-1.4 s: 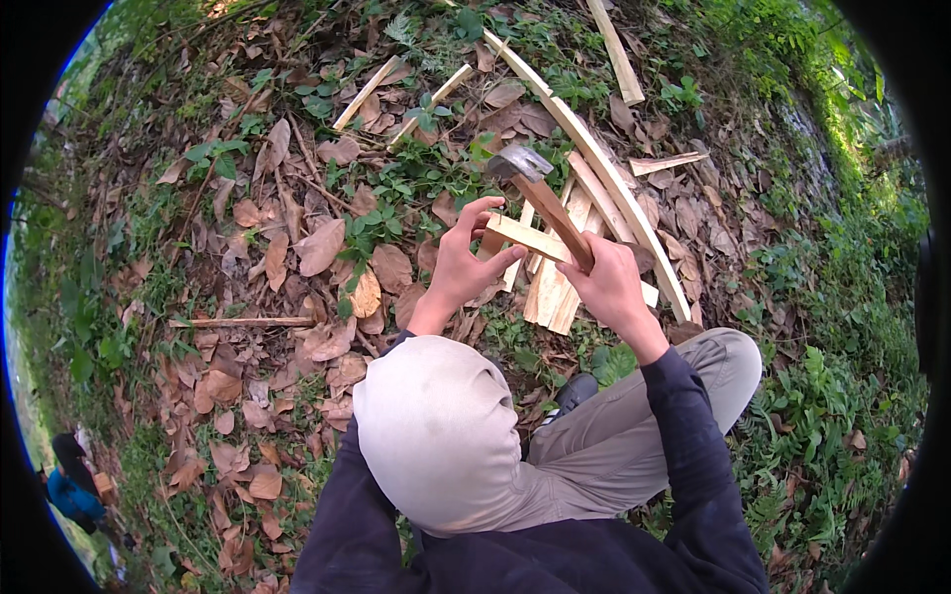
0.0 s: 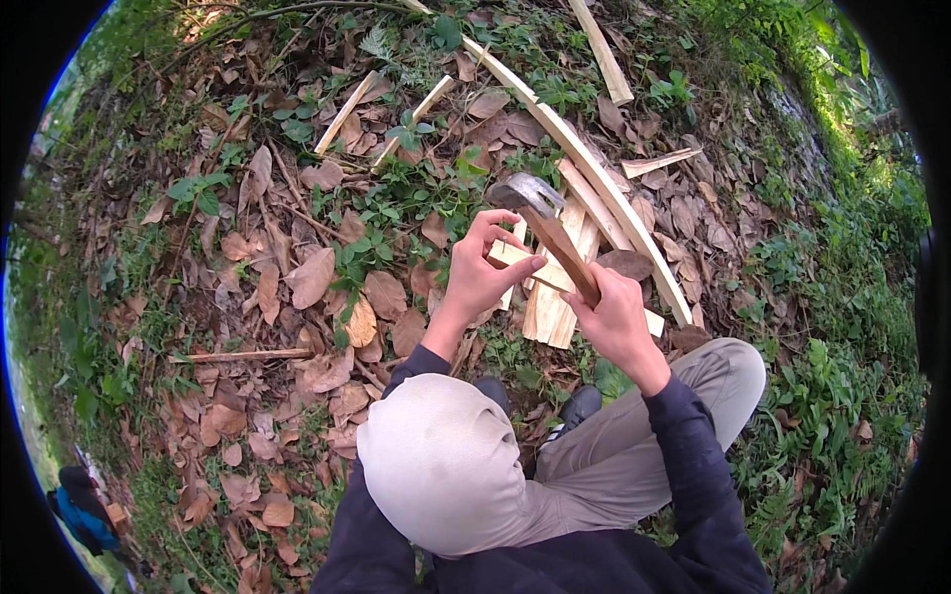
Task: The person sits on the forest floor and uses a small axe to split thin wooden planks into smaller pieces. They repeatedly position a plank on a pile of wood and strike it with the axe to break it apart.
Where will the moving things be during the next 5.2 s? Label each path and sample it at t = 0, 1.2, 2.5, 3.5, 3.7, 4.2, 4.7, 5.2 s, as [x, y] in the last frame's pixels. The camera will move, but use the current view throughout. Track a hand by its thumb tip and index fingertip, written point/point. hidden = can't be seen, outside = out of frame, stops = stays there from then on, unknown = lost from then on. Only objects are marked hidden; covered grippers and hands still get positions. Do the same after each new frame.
claw hammer with wooden handle: [557, 242] [547, 242] [544, 239] [549, 235] [562, 255] [530, 236] [548, 244] [556, 244]
pale wooden slat with saw marks: [572, 282] [566, 281] [565, 276] [559, 279] [540, 271] [541, 284] [537, 306] [538, 310]
left hand: [541, 259]/[518, 223] [534, 252]/[505, 223] [520, 248]/[514, 244] [517, 257]/[504, 256] [506, 257]/[493, 255] [504, 259]/[492, 253] [512, 268]/[490, 258] [519, 243]/[498, 249]
right hand: [571, 298]/[582, 283] [562, 291]/[578, 280] [557, 287]/[567, 268] [553, 282]/[570, 266] [568, 307]/[585, 307] [516, 290]/[536, 276] [525, 296]/[546, 297] [521, 281]/[545, 291]

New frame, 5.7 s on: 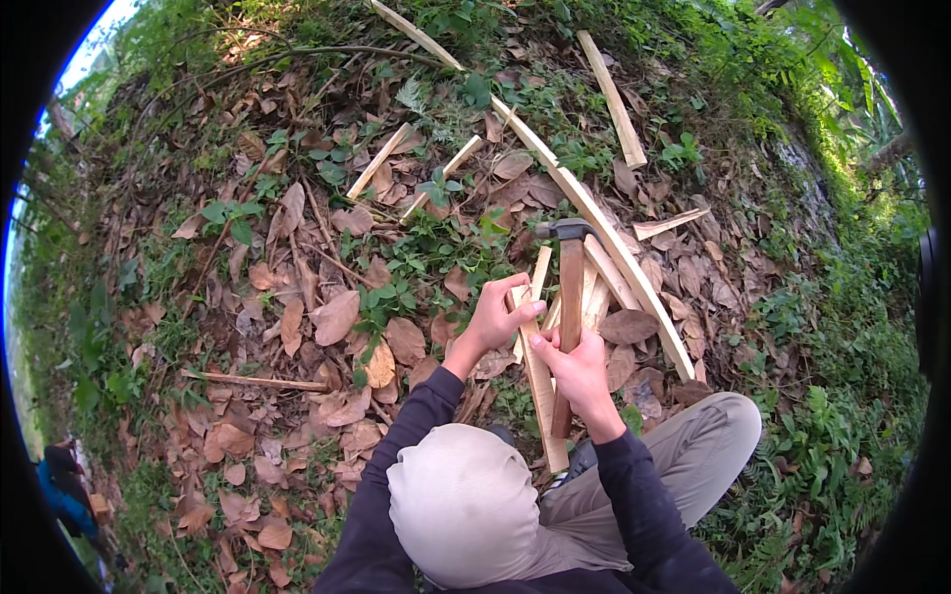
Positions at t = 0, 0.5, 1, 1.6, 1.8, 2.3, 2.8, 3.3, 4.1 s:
claw hammer with wooden handle: [571, 307] [566, 318] [558, 318] [565, 343] [576, 348] [582, 337] [636, 318] [599, 315] [563, 324]
pale wooden slat with saw marks: [541, 376] [538, 386] [529, 389] [528, 391] [527, 387] [529, 385] [530, 385] [529, 384] [544, 381]
left hand: [540, 305]/[523, 305] [525, 313]/[516, 312] [514, 313]/[507, 313] [513, 313]/[511, 310] [509, 313]/[505, 311] [509, 310]/[507, 309] [509, 312]/[507, 309] [506, 311]/[505, 310] [532, 315]/[516, 312]
right hand: [534, 337]/[554, 349] [530, 346]/[550, 357] [521, 349]/[540, 358] [566, 381]/[579, 383] [579, 386]/[596, 385] [588, 376]/[609, 374] [606, 371]/[628, 359] [601, 367]/[620, 362] [532, 366]/[549, 343]

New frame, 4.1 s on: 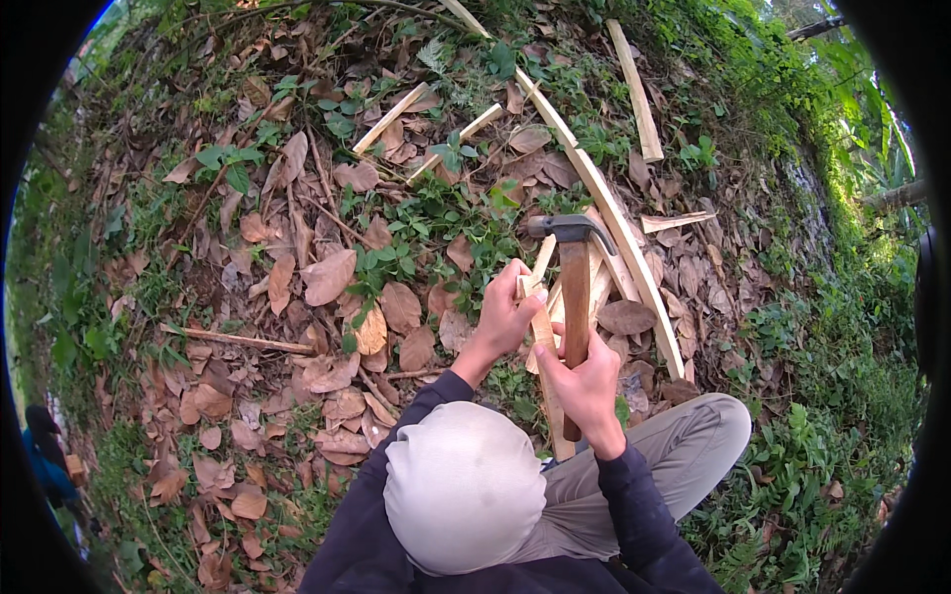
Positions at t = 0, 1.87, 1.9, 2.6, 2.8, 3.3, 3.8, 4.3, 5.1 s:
claw hammer with wooden handle: [575, 307] [601, 315] [607, 316] [637, 302] [627, 288] [602, 295] [633, 283] [627, 290] [579, 256]
pale wooden slat with saw marks: [548, 364] [529, 370] [530, 371] [526, 368] [528, 367] [527, 365] [531, 369] [536, 373] [539, 369]
left hand: [542, 295]/[525, 289] [533, 290]/[528, 287] [533, 289]/[528, 287] [525, 284]/[522, 284] [526, 286]/[524, 286] [526, 284]/[523, 284] [533, 290]/[526, 288] [539, 297]/[533, 292] [550, 294]/[545, 289]
right hand: [540, 348]/[558, 326] [605, 359]/[620, 362] [608, 359]/[624, 361] [634, 347]/[650, 348] [628, 333]/[647, 337] [621, 340]/[637, 331] [620, 294]/[620, 304] [616, 293]/[630, 317] [552, 268]/[563, 263]

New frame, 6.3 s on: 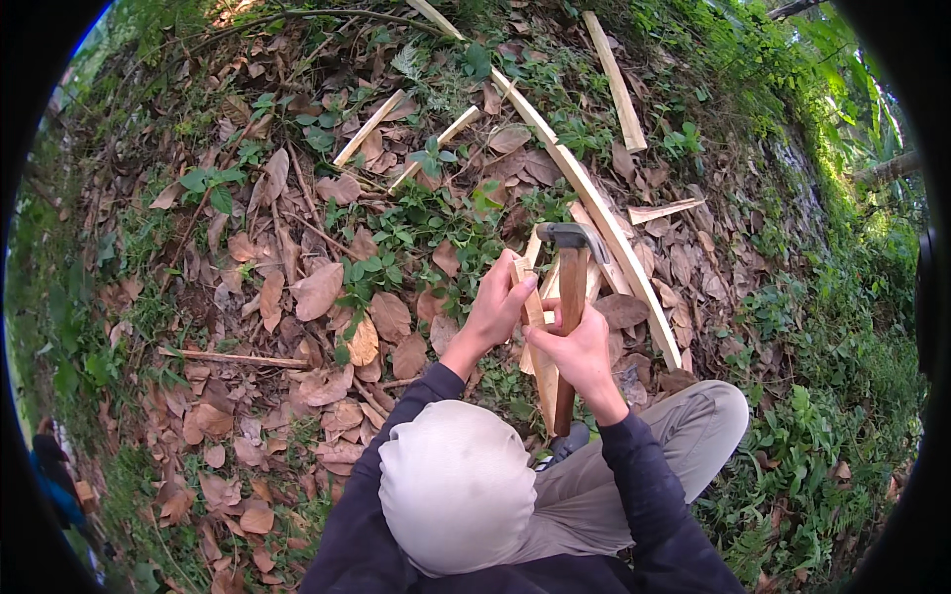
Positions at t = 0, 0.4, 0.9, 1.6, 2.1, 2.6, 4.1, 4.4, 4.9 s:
claw hammer with wooden handle: [571, 307] [611, 289] [622, 317] [618, 307] [672, 308] [798, 342] [837, 371] [821, 356] [714, 306]
pale wooden slat with saw marks: [541, 349] [587, 312] [599, 342] [580, 346] [642, 337] [783, 338] [832, 355] [811, 343] [696, 328]
pale wooden slat: hidden [506, 272] [512, 289] [501, 278] [473, 299] [553, 320] [556, 344] [577, 331] [529, 244]
left hand: [528, 273]/[518, 276] [522, 272]/[511, 271] [549, 283]/[546, 266] [554, 291]/[550, 294] [509, 285]/[493, 305] [628, 322]/[610, 329] [623, 360]/[616, 357] [649, 322]/[636, 323] [561, 244]/[552, 246]
right hand: [529, 329]/[547, 311] [581, 306]/[585, 295] [609, 313]/[587, 305] [588, 296]/[601, 306] [674, 283]/[646, 267] [810, 281]/[785, 285] [868, 316]/[848, 318] [850, 295]/[828, 297] [701, 265]/[689, 271]

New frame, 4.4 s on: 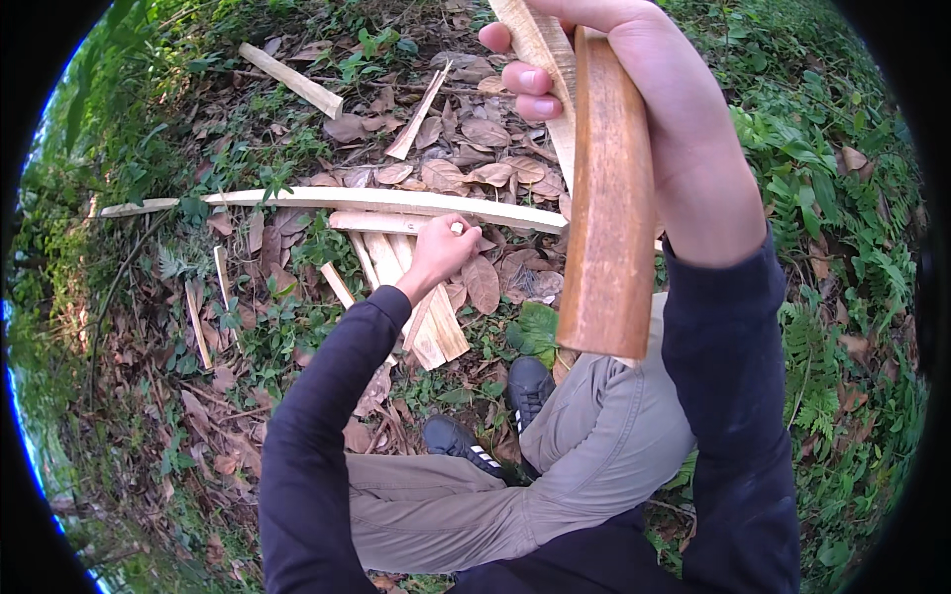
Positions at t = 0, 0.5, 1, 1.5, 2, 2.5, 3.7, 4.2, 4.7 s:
claw hammer with wooden handle: [609, 111] [375, 258] [335, 308] [336, 309] [335, 339] [340, 311] [330, 311] [338, 310] [350, 305]
pale wooden slat with saw marks: [562, 119] [385, 298] [342, 327] hidden hidden hidden [385, 332] [384, 358] [386, 361]
pale wooden slat: [422, 309] [287, 330] [313, 332] [291, 357] [309, 358] [320, 349] [317, 366] [311, 408] [315, 395]
left hand: [478, 231]/[471, 241] [301, 305]/[303, 309] [318, 314]/[312, 314] [286, 328]/[287, 330] [266, 343]/[280, 340] [297, 346]/[300, 336] [313, 356]/[318, 361] [312, 361]/[312, 366] [304, 349]/[313, 357]
right hand: outside/[505, 32] [310, 257]/[328, 257] [317, 347]/[330, 306] [306, 326]/[322, 311] [303, 362]/[323, 335] [310, 334]/[321, 310] [311, 339]/[323, 311] [331, 348]/[333, 316] [328, 338]/[336, 306]

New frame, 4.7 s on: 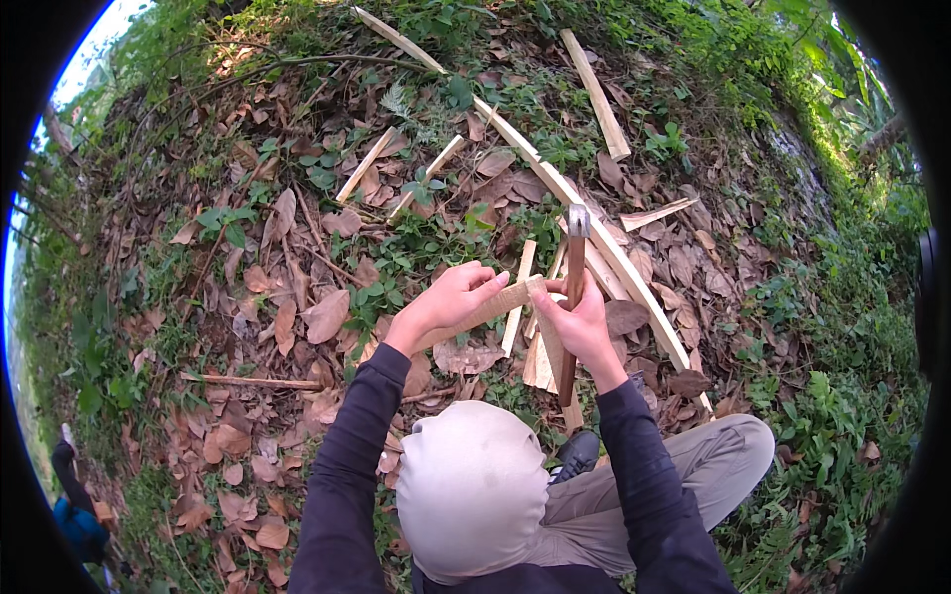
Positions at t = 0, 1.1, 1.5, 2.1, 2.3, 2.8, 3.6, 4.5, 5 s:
claw hammer with wooden handle: [574, 290] [608, 292] [689, 281] [700, 355] [681, 351] [612, 338] [588, 334] [586, 322] [595, 345]
pale wooden slat with saw marks: [556, 349] [595, 349] [695, 333] [680, 401] [661, 395] [574, 378] [556, 371] [557, 362] [562, 358]
pale wooden slat: [464, 318] [537, 301] [610, 326] [616, 359] [594, 346] [520, 317] [519, 295] [507, 291] [512, 293]
wide flat wooden plank: [538, 356] [538, 356] [538, 356] [545, 308] [541, 307] [533, 300] stops
left hand: [506, 280]/[488, 291] [528, 318]/[517, 299] [546, 354]/[530, 340] [556, 369]/[567, 351] [560, 378]/[566, 354] [513, 347]/[499, 324] [534, 311]/[542, 293] [532, 307]/[532, 290] [546, 292]/[550, 292]
right hand: [536, 292]/[556, 279] [584, 283]/[600, 275] [660, 276]/[672, 259] [681, 344]/[690, 338] [664, 335]/[673, 338] [589, 328]/[603, 334] [572, 317]/[584, 320] [563, 311]/[584, 322] [576, 336]/[586, 347]

